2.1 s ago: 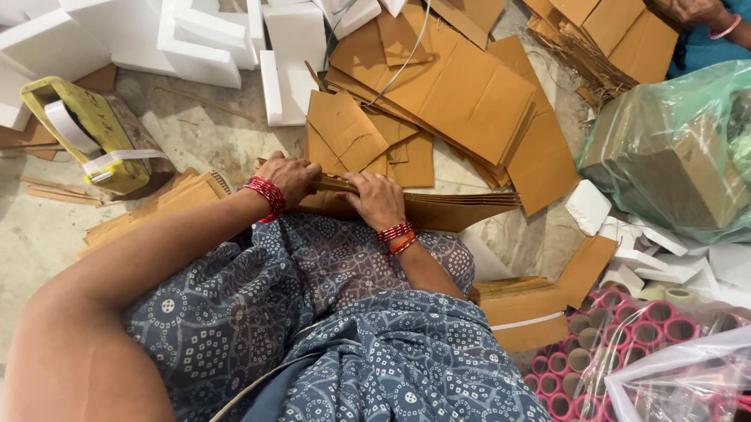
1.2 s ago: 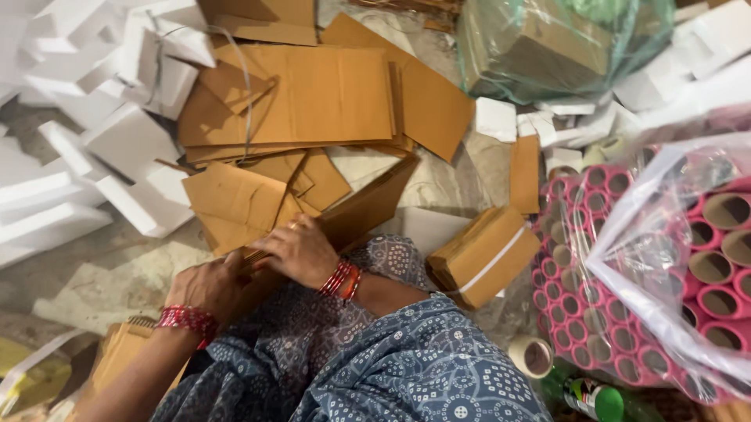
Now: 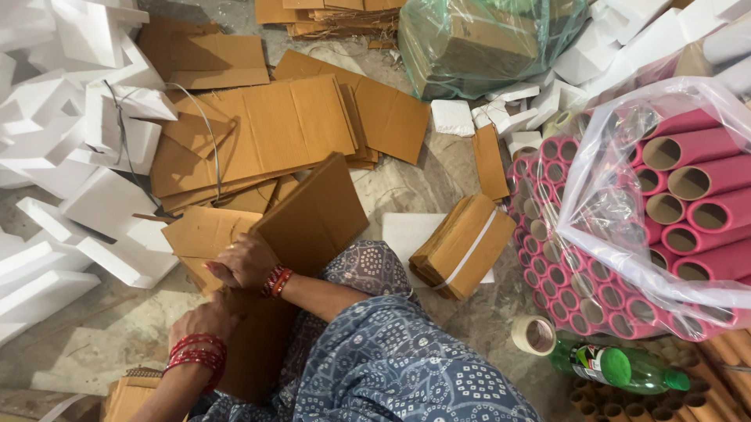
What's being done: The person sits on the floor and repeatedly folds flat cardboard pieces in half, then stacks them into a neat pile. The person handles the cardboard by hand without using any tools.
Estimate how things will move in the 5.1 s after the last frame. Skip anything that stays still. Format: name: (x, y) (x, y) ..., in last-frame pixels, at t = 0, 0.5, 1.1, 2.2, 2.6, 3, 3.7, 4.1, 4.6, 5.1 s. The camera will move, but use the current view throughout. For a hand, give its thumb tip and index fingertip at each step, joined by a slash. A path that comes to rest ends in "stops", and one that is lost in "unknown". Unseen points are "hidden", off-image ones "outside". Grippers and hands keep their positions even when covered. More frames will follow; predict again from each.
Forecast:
bundle of brown cardboard sheets: (307, 225) (306, 227) (333, 236) (312, 272) (291, 288) (259, 294) (251, 301) (258, 302) (303, 242) (286, 260)
torn brown cardboard section: (251, 346) (249, 347) (234, 363) outside outside outside outside outside outside hidden
torn brown cardboard section: hidden hidden hidden hidden hidden hidden hidden (215, 372) (203, 391) outside
left hand: (242, 317)/(216, 309) (240, 313)/(213, 308) (219, 348)/(203, 338) outside (244, 315)/(222, 294) (209, 326)/(203, 312) (212, 326)/(211, 319) (248, 306)/(220, 300) (227, 316)/(197, 317) outside
right hand: (206, 267)/(222, 268) (201, 263)/(222, 268) (251, 225)/(262, 229) (284, 271)/(267, 255) (252, 311)/(244, 295) (258, 274)/(253, 258) (230, 310)/(236, 287) (226, 251)/(246, 255) (271, 172)/(291, 187) (240, 209)/(265, 214)

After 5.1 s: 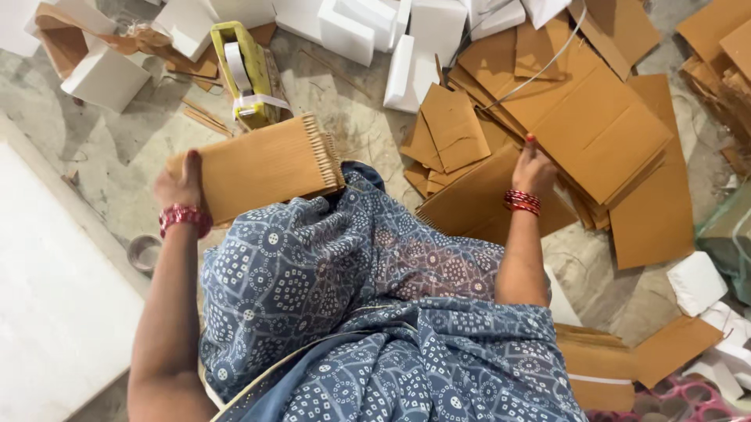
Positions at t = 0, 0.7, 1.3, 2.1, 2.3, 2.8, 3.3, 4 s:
left hand: (196, 150)/(185, 164) (301, 159)/(299, 154) (321, 180)/(315, 160) (312, 128)/(313, 130) (302, 101)/(306, 106) (315, 149)/(284, 131) (305, 144)/(305, 140) (310, 103)/(308, 106)
right hand: (529, 135)/(524, 158) (480, 173)/(493, 162) (475, 172)/(487, 160) stops

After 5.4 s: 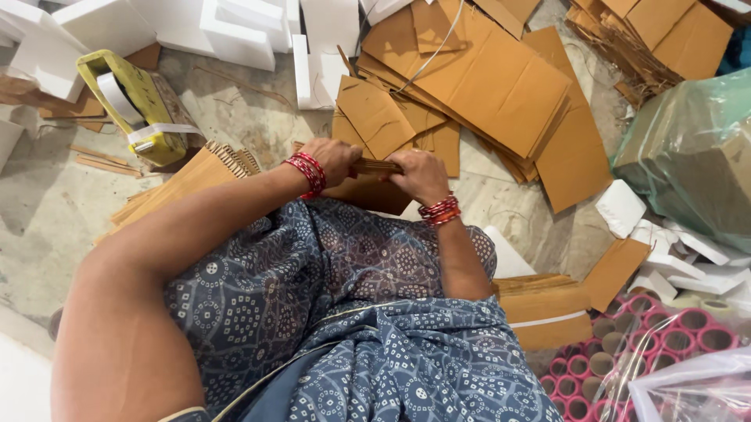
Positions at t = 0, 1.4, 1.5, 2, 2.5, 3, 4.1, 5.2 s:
bundle of brown cardboard sheets: (370, 185) (370, 202) (367, 210) (361, 213) (362, 213) (351, 211) (357, 201) (381, 141)
left hand: (359, 173)/(352, 163) (362, 192)/(366, 170) (364, 192)/(367, 169) (367, 193)/(356, 171) (361, 180)/(354, 174) (353, 189)/(363, 165) (363, 175)/(354, 156) (375, 188)/(398, 160)
right hand: (381, 178)/(388, 168) (390, 150)/(396, 161) (383, 156)/(391, 161) (375, 153)/(380, 156) (371, 151)/(379, 154) (372, 160)/(374, 164) (379, 136)/(380, 141) (430, 157)/(421, 153)

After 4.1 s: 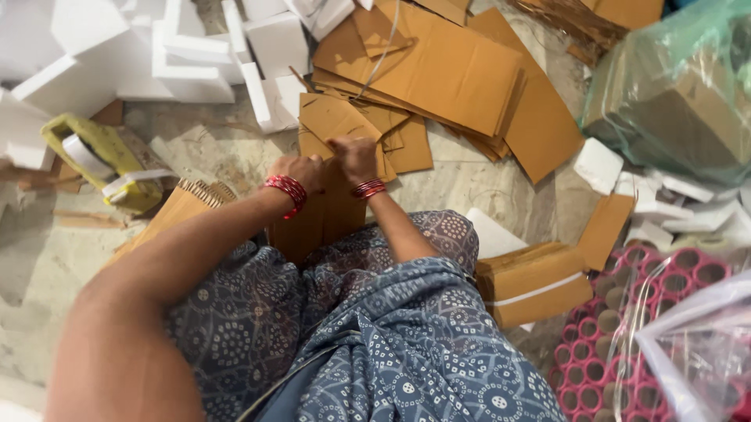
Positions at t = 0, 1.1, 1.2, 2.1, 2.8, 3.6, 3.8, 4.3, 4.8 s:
bundle of brown cardboard sheets: (323, 209) (330, 145) (335, 148) (317, 218) (315, 214) stops
left hand: (322, 182)/(310, 166) (331, 191)/(347, 161) (328, 170)/(342, 158) (314, 213)/(321, 177) (315, 203)/(316, 174) (308, 201)/(309, 179) (308, 195)/(311, 172) (307, 195)/(301, 175) (318, 205)/(311, 179)
right hand: (330, 142)/(334, 146) (382, 152)/(375, 150) (386, 151)/(379, 152) (337, 198)/(334, 178) (334, 191)/(325, 169) (334, 188)/(325, 164) (342, 177)/(334, 156) (333, 173)/(335, 155) (322, 165)/(329, 167)

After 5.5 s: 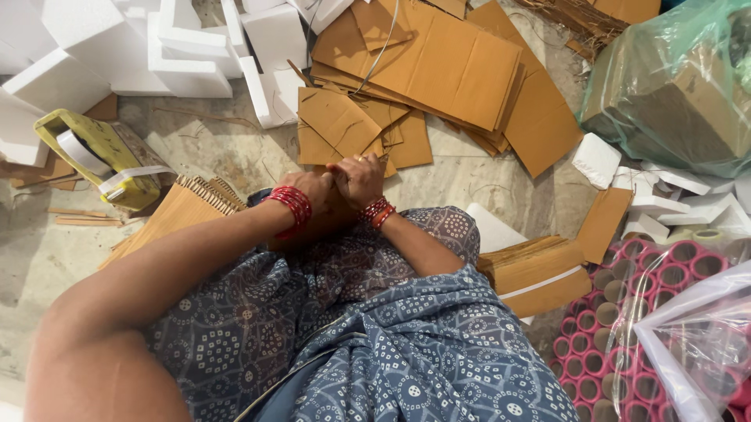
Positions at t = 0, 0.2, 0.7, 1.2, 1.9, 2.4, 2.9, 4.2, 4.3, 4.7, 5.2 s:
bundle of brown cardboard sheets: (326, 213) (334, 216) (423, 174) (412, 163) (370, 169) (341, 164) (338, 156) (311, 151) (307, 153) (295, 162) (291, 190)
torn brown cardboard section: hidden hidden (298, 173) (257, 169) (286, 197) (292, 169) (282, 163) hidden hidden hidden hidden
left hand: (330, 209)/(318, 187) (343, 200)/(331, 192) (295, 148)/(271, 115) (215, 124)/(201, 113) (264, 148)/(250, 155) (296, 152)/(275, 150) (280, 134)/(281, 138) (277, 132)/(241, 102) (278, 142)/(244, 113) (257, 155)/(241, 134) (266, 194)/(263, 175)
right hand: (330, 168)/(335, 172) (340, 151)/(348, 162) (502, 107)/(474, 129) (527, 127)/(511, 120) (488, 118)/(446, 127) (429, 118)/(400, 146) (424, 115)/(399, 144) (368, 130)/(378, 128) (369, 130)/(377, 124) (348, 158)/(357, 136) (338, 209)/(333, 189)

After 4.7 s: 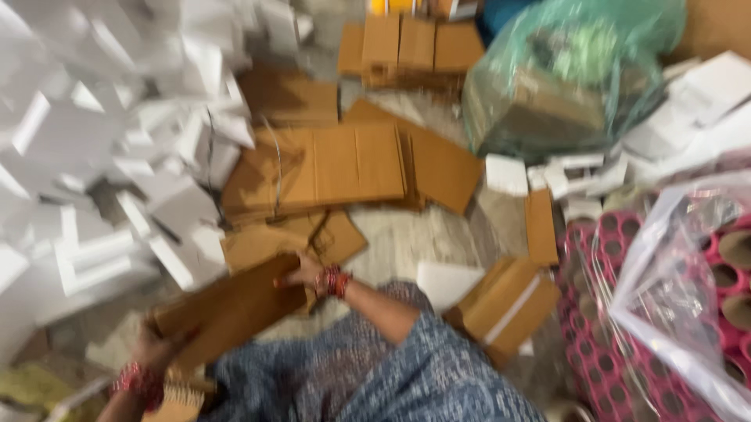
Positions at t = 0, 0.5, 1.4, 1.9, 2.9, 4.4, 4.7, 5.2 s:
bundle of brown cardboard sheets: (229, 311) (239, 337) (257, 323) (258, 324) (257, 329) (242, 332) stops
left hand: (189, 325)/(167, 313) (215, 355)/(206, 338) (255, 323)/(253, 285) (253, 333)/(251, 291) (244, 331)/(240, 286) (219, 338)/(208, 320) stops
right hand: (274, 281)/(277, 256) (291, 329)/(280, 313) (259, 341)/(261, 322) (260, 339)/(256, 313) (260, 327)/(255, 303) (249, 329)/(231, 297) (250, 328)/(236, 285) (255, 330)/(244, 295)

